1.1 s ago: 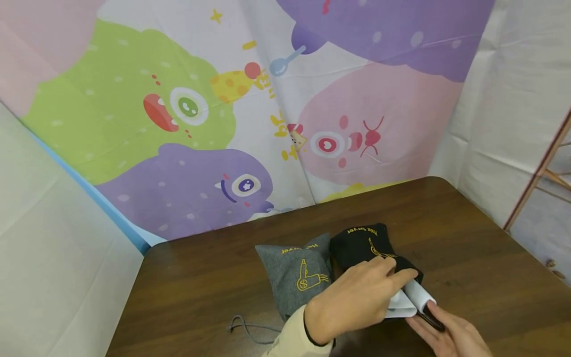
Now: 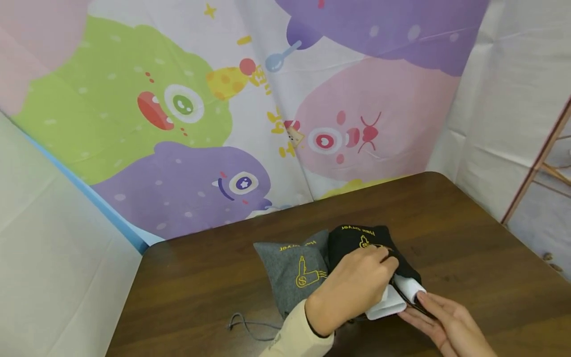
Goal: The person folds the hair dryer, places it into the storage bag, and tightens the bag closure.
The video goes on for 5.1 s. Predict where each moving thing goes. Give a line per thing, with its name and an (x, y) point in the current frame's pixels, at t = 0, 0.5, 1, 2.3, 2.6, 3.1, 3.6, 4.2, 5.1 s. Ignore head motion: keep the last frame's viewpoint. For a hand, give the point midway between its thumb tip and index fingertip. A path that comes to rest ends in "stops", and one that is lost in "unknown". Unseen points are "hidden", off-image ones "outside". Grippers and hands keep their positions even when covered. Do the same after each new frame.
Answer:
white folding hair dryer: (394, 296) (398, 282) (397, 281) hidden hidden hidden hidden hidden hidden
black drawstring storage bag: (368, 250) (381, 261) (378, 260) (387, 258) (395, 264) (405, 274) (406, 279) (408, 277) (413, 277)
left hand: (382, 264) (379, 257) (383, 258) (400, 289) (399, 303) (394, 329) (372, 337) (372, 314) (355, 308)
right hand: (400, 285) (406, 291) (396, 283) (398, 275) (400, 293) (419, 311) (447, 313) (443, 321) (466, 304)

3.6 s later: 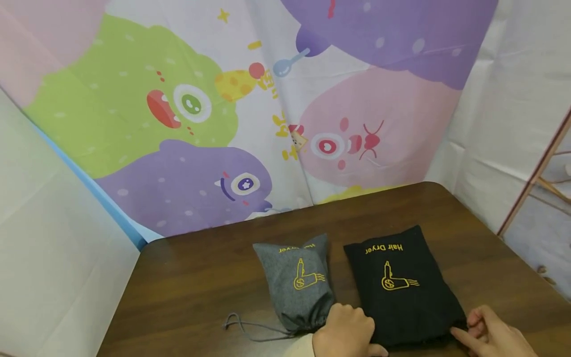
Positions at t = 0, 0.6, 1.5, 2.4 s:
left hand: (367, 341) (369, 318) (352, 311) unknown
right hand: (442, 320) (439, 327) (462, 311) unknown

